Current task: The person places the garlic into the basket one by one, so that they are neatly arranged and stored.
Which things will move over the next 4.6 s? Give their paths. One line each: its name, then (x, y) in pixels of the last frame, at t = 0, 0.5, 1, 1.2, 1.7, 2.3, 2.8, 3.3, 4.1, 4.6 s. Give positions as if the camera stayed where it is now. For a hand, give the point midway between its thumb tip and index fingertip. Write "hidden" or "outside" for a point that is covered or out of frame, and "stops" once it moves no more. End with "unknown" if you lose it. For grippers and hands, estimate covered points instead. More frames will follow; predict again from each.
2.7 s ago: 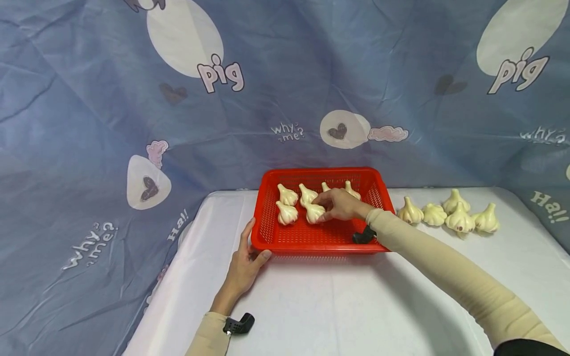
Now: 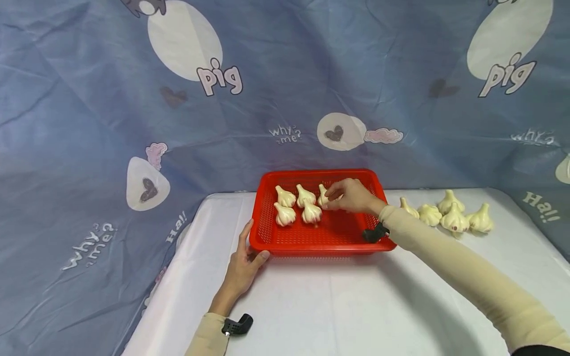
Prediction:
white garlic bulb: (454, 221) (454, 221) (454, 221) (454, 221) (454, 221) (447, 222) (445, 226) (446, 222) (431, 210) (417, 209)
right hand: (320, 203) (374, 198) (424, 208) (440, 209) (450, 223) (443, 224) (442, 227) (442, 222) (424, 210) (410, 210)

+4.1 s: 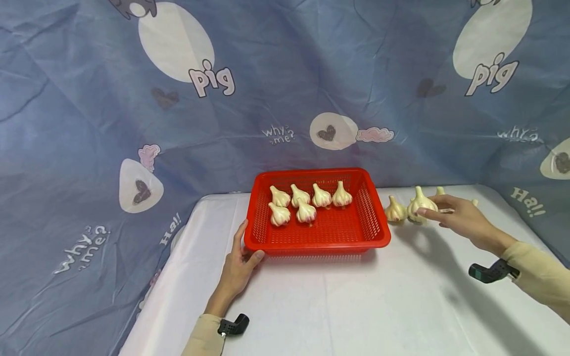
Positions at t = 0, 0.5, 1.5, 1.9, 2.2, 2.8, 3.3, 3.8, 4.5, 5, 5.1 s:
white garlic bulb: (421, 207) (408, 206) (381, 192) (367, 190) (355, 191) (339, 192) (333, 196) (325, 199) (327, 206) stops
right hand: (416, 207) (402, 208) (376, 195) (363, 191) (350, 192) (334, 194) (328, 197) (321, 202) (323, 207) (322, 212) (322, 212)

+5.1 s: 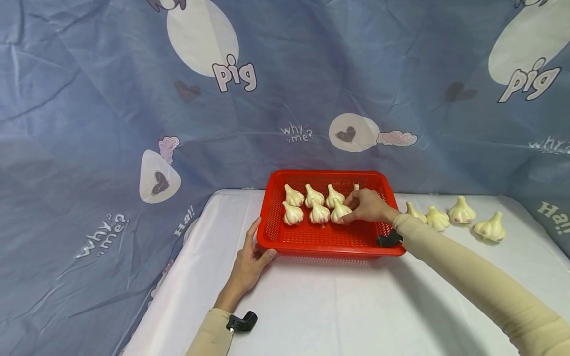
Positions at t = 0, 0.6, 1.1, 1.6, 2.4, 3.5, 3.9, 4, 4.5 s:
right hand: (336, 214) (335, 215) (335, 215) (334, 214) (356, 198) (474, 195) (492, 207) (494, 215) (486, 226)

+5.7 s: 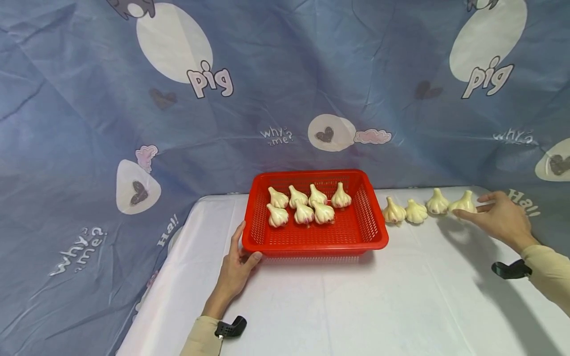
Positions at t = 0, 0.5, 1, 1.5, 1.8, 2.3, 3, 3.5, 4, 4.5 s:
white garlic bulb: (463, 206) (442, 186) (413, 179) (398, 176) (384, 175) (361, 183) (349, 196) (347, 202) (346, 207) (346, 210)
right hand: (463, 206) (440, 191) (410, 183) (395, 177) (380, 178) (357, 185) (343, 197) (343, 203) (342, 208) (344, 214)

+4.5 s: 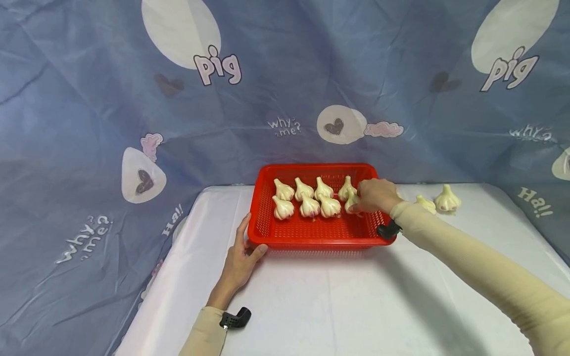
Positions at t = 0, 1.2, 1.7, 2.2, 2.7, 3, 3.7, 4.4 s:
right hand: (350, 208) (352, 210) (350, 206) (370, 188) (398, 197) (398, 205) (396, 212) (393, 211)

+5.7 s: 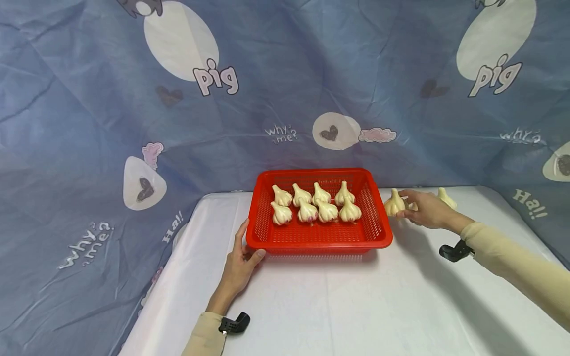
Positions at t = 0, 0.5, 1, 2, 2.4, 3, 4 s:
white garlic bulb: (395, 205) (397, 197) (394, 193) (373, 186) (357, 190) (334, 198) (299, 218)
right hand: (391, 205) (393, 198) (389, 196) (368, 189) (353, 191) (331, 199) (296, 218)

